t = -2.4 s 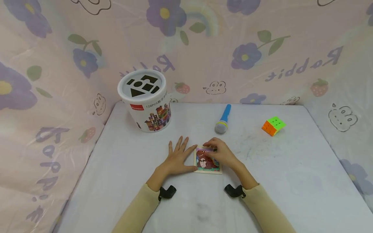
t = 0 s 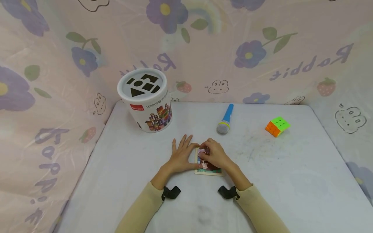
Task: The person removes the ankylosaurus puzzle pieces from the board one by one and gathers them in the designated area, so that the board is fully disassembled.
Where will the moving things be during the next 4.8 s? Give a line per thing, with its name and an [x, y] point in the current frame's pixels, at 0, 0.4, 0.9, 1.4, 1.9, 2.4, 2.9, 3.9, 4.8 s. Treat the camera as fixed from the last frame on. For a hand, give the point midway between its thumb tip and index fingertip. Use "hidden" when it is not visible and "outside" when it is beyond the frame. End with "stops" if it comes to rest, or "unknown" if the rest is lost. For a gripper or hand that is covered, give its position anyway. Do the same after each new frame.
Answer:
pink puzzle piece with dinosaur tail club: [202, 151] [201, 151] [202, 151] [202, 151] [212, 145] [235, 153] [242, 153] stops
right hand: [201, 153] [201, 153] [202, 152] [203, 151] [214, 143] [238, 150] [244, 151] [239, 149] [208, 150]

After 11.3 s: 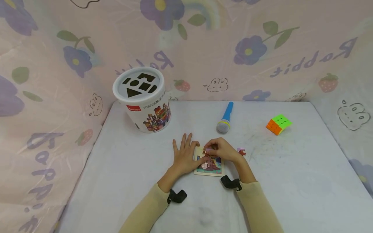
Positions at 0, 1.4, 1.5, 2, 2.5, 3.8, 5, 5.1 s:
pink puzzle piece with dinosaur spikes: [207, 151] [232, 144] [240, 144] [256, 152] stops
right hand: [207, 151] [232, 143] [240, 144] [258, 151] [257, 151] [248, 148] [216, 156] [216, 156]

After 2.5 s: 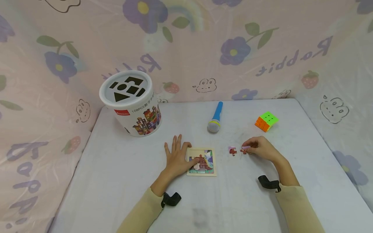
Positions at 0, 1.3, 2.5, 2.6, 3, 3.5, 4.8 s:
purple puzzle piece with cloud and leaves: [209, 153] [209, 153] [208, 153] [208, 153] [208, 153] [208, 152] [261, 151]
left hand: [197, 154] [197, 154] [198, 155] [198, 155] [199, 156] [201, 162] [202, 163]
right hand: [247, 149] [238, 146] [208, 155] [207, 156] [208, 156] [208, 155] [262, 149]

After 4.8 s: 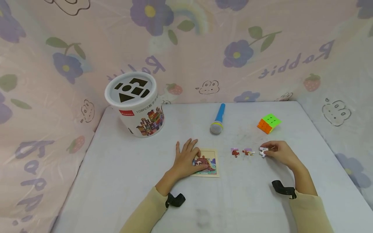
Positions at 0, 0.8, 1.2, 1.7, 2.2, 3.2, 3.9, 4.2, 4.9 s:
left hand: [205, 163] [205, 163] [201, 163] [197, 164] stops
right hand: [265, 150] [265, 152] [266, 153] [237, 145] [198, 159] [199, 161] [199, 161] [199, 162] [199, 159]

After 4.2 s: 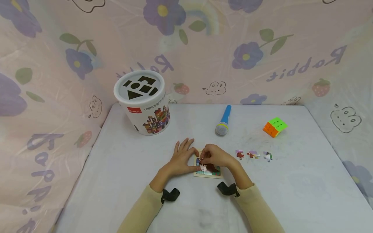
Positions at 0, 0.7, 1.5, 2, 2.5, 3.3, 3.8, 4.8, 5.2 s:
blue and brown puzzle piece: [200, 161] [201, 159] [240, 166] [243, 170] [247, 172] stops
red-brown dinosaur body puzzle piece: [209, 163] [209, 163] [209, 163] [209, 163] [209, 163] [209, 162] [209, 161] [211, 160] [237, 156]
right hand: [203, 162] [204, 159] [243, 165] [245, 170] [238, 164] [209, 162] [209, 162] [210, 157] [238, 155]

